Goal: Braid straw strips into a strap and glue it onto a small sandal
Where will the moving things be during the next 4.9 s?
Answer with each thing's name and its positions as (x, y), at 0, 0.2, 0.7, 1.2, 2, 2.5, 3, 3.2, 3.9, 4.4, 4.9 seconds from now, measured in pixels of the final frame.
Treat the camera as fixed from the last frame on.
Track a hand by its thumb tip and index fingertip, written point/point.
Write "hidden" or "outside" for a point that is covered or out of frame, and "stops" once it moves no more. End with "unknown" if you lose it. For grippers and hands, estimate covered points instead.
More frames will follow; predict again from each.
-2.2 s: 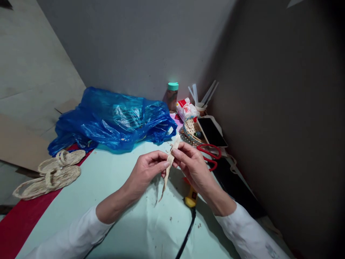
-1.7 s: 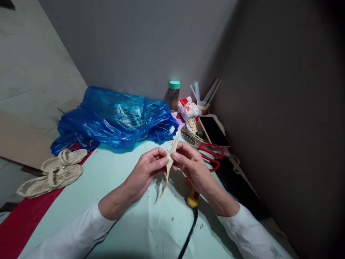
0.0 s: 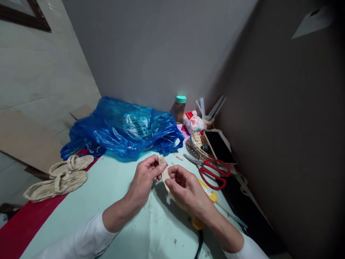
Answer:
wide pale straw strip: (165, 175) (163, 177) (161, 180) (150, 161) (137, 155) (138, 157) (138, 153) (139, 157) (136, 170) hidden hidden
blue plastic bag: (126, 131) (126, 131) (126, 131) (126, 131) (116, 128) stops
left hand: (168, 163)/(163, 169) (161, 155)/(161, 162) (167, 148)/(164, 155) (151, 122)/(152, 129) (147, 126)/(147, 124) (141, 129)/(141, 128) (139, 125)/(139, 123) (145, 128)/(146, 126) (158, 139)/(158, 133) stops
right hand: (165, 179)/(168, 178) (162, 181)/(166, 188) (158, 185)/(163, 191) (157, 182)/(157, 193) (161, 139)/(160, 134) (161, 135)/(162, 130) (160, 138)/(160, 133) (162, 140)/(163, 135) (162, 139)/(164, 133) unknown

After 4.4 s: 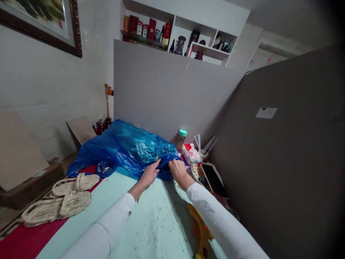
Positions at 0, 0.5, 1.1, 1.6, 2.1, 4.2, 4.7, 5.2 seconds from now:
wide pale straw strip: hidden hidden (145, 191) (149, 191) (152, 190) (155, 171) (156, 158) hidden
left hand: (163, 167)/(163, 162) (162, 166)/(162, 161) (153, 158)/(151, 154) (170, 160)/(168, 156) (160, 160)/(157, 156) (158, 149)/(156, 147) unknown

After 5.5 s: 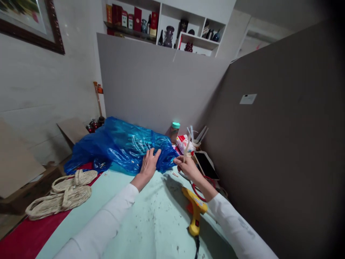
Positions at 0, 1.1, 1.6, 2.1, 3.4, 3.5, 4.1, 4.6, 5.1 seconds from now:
long split straw strip: (185, 153) (166, 160) (176, 179) (177, 183) (156, 198) (156, 198) (156, 224) outside (131, 212)
red-handled scissors: (197, 189) (197, 189) (197, 189) (197, 189) (199, 183) (198, 185) (188, 201) (181, 222) (195, 181)
blue plastic bag: (122, 147) (131, 147) stops
left hand: (161, 163)/(161, 155) (178, 179)/(183, 178) (171, 178)/(170, 185) (172, 185)/(169, 193) (170, 170)/(172, 176) (170, 169)/(172, 176) (174, 190)/(179, 194) (163, 215)/(167, 226) (140, 176)/(144, 179)
right hand: (172, 160)/(172, 161) (180, 180)/(181, 188) (182, 179)/(182, 191) (182, 177)/(185, 189) (194, 180)/(192, 170) (193, 181)/(191, 172) (180, 204)/(181, 199) (182, 221)/(181, 228) (198, 184)/(195, 180)

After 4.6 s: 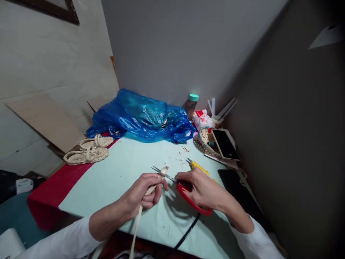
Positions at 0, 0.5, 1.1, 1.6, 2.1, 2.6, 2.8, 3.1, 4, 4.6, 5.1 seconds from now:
long split straw strip: (140, 212) (133, 171) (135, 158) (149, 152) (169, 171) (182, 173) (176, 151) (176, 150) (178, 162) (175, 162) (178, 155)
red-handled scissors: (183, 189) (207, 157) (214, 159) stops
left hand: (165, 180)/(168, 189) (143, 142)/(148, 146) (143, 131)/(141, 130) (158, 127)/(154, 126) (179, 149)/(174, 146) (177, 150)/(175, 145) (177, 151)/(176, 149) (177, 149)/(174, 152) (181, 155)/(178, 155) (172, 154)/(174, 155) (181, 164)/(176, 156)
right hand: (184, 189)/(183, 194) (211, 160)/(208, 156) (161, 159)/(154, 151) (153, 174)/(149, 174) (173, 155)/(173, 159) (177, 153)/(176, 160) (179, 153)/(177, 159) (183, 151)/(181, 158) (181, 151)/(181, 155) (174, 154)/(176, 155) (176, 153)/(180, 157)

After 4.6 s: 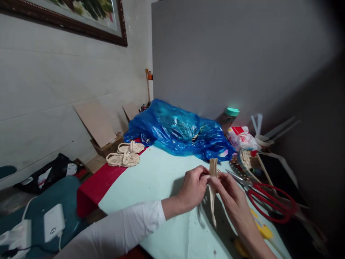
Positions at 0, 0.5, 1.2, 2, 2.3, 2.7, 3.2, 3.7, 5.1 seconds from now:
long split straw strip: (212, 189) (216, 180) (220, 185) (222, 182) (219, 182) (220, 185) (224, 187) (223, 182) (198, 157)
left hand: (209, 178)/(212, 180) (221, 193)/(213, 181) (223, 190)/(218, 189) (225, 175)/(221, 175) (220, 176)/(218, 177) (224, 179)/(218, 181) (226, 178)/(224, 179) (224, 176)/(221, 174) (191, 141)/(190, 144)
right hand: (213, 180)/(213, 180) (216, 179)/(218, 183) (223, 177)/(225, 182) (224, 175)/(223, 181) (221, 177)/(220, 183) (219, 181)/(220, 184) (227, 181)/(224, 184) (226, 175)/(226, 183) (215, 184)/(212, 192)

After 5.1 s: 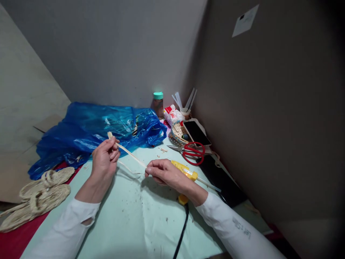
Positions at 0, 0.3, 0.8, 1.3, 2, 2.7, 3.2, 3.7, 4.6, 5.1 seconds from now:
long split straw strip: (127, 152) (150, 166) (152, 169) (152, 170) (155, 186) (151, 179) (153, 179) (148, 174) (148, 181) (165, 178)
thin curled straw strip: (216, 158) (216, 158) (211, 148) (210, 151) (163, 152) (150, 164) (160, 171) (165, 181) (210, 150) (220, 153)
left hand: (118, 139)/(118, 143) (149, 152)/(150, 155) (151, 153)/(152, 159) (152, 156)/(153, 162) (163, 160)/(162, 156) (149, 153)/(146, 156) (157, 158)/(154, 162) (150, 153)/(151, 157) (142, 150)/(144, 152) (166, 138)/(165, 142)
right hand: (146, 169)/(148, 177) (153, 158)/(151, 159) (217, 150)/(213, 152) (214, 151)/(212, 155) (165, 158)/(171, 157) (156, 165)/(158, 176) (152, 170)/(153, 172) (152, 169)/(156, 181) (214, 143)/(212, 141) (163, 160)/(161, 156)

